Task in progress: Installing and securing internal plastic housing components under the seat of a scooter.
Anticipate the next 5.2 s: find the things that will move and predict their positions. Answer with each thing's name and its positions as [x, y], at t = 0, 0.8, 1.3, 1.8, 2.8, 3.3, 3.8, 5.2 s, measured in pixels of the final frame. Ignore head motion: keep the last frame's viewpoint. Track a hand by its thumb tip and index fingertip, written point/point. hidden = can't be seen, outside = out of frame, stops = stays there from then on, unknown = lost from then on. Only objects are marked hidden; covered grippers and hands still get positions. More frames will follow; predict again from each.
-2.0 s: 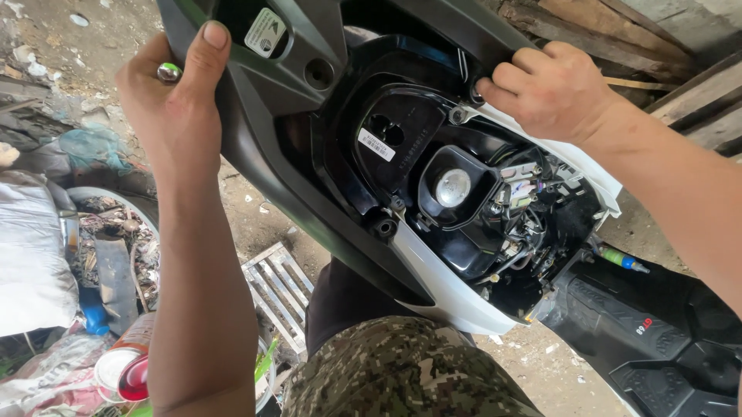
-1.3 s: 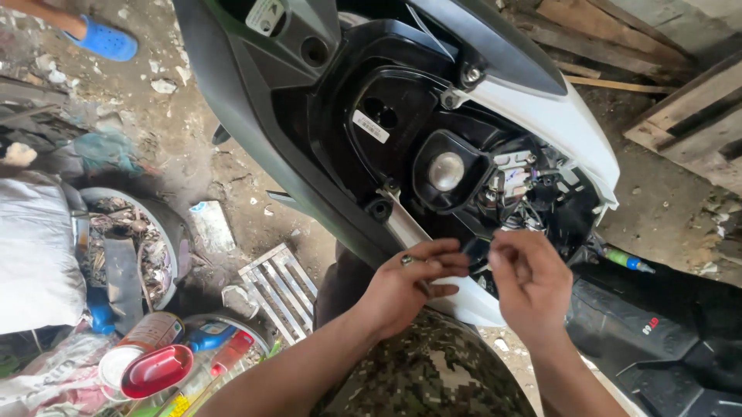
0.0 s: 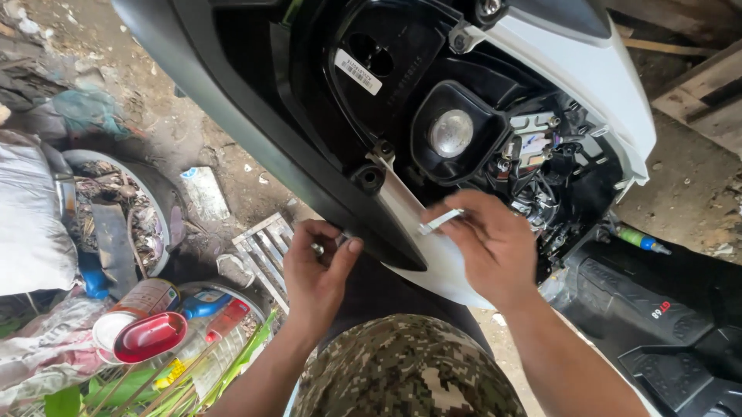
dark gray scooter grab rail: [232, 87] [258, 106] [281, 126] [280, 134] [275, 126] [265, 125] [263, 123] [215, 14]
silver bolt with washer: [441, 221] [359, 174] [359, 185] [361, 185] [350, 182] [350, 187] [347, 182] [355, 183]
left hand: [359, 244]/[334, 235] [374, 236]/[339, 225] [372, 228]/[347, 221] [369, 228]/[349, 222] [360, 226]/[344, 225] [352, 226]/[341, 227] [351, 228]/[340, 230] [294, 235]/[319, 220]
right hand: [439, 224]/[439, 202] [383, 187]/[373, 174] [382, 187]/[375, 175] [380, 184]/[381, 175] [373, 186]/[365, 171] [372, 187]/[367, 172] [375, 188]/[367, 178] [372, 190]/[376, 177]

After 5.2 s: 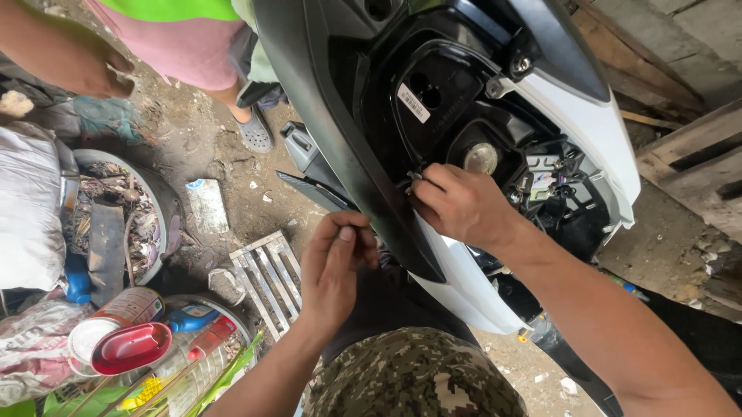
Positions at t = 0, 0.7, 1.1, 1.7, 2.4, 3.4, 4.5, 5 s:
dark gray scooter grab rail: [325, 70] [325, 70] [328, 14] [329, 11] [330, 12] [328, 8] [326, 28] [330, 6]
silver bolt with washer: [523, 64] [526, 63] [517, 65] [512, 72] [515, 70] [511, 72] [517, 79] [515, 69]
left hand: [346, 232]/[369, 222] [314, 71]/[287, 51] [324, 27]/[269, 27] [320, 22]/[272, 24] [320, 27]/[269, 16] [317, 18]/outside [318, 21]/outside [316, 13]/outside
right hand: [413, 201]/[416, 192] [548, 77]/[524, 69] [543, 54]/[518, 66] [539, 57]/[520, 67] [536, 60]/[521, 67] [531, 61]/[518, 68] [544, 95]/[573, 27] [538, 51]/[521, 62]

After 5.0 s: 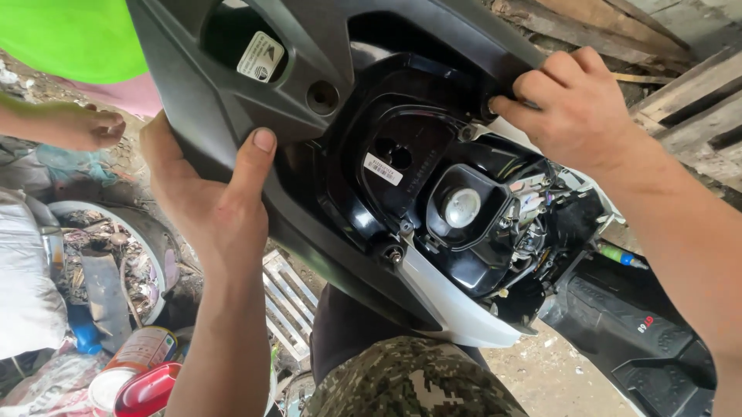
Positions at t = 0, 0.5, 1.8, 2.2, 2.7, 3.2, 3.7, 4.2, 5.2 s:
silver bolt with washer: hidden hidden [402, 184] [322, 96] [321, 102] stops
left hand: [263, 129]/[197, 106] [262, 132]/[193, 106] [338, 245]/[317, 162] [193, 137]/[157, 82] [209, 107]/[204, 77] [212, 110]/[203, 81] [207, 110]/[206, 85] [204, 111]/[215, 115] [204, 109]/[210, 110]
right hand: [514, 88]/[497, 100] [519, 86]/[496, 102] [406, 194]/[407, 178] [345, 75]/[326, 89] [347, 82]/[323, 95] [346, 87]/[325, 93] [356, 81]/[326, 95] [349, 82]/[329, 92] [346, 87]/[330, 94]

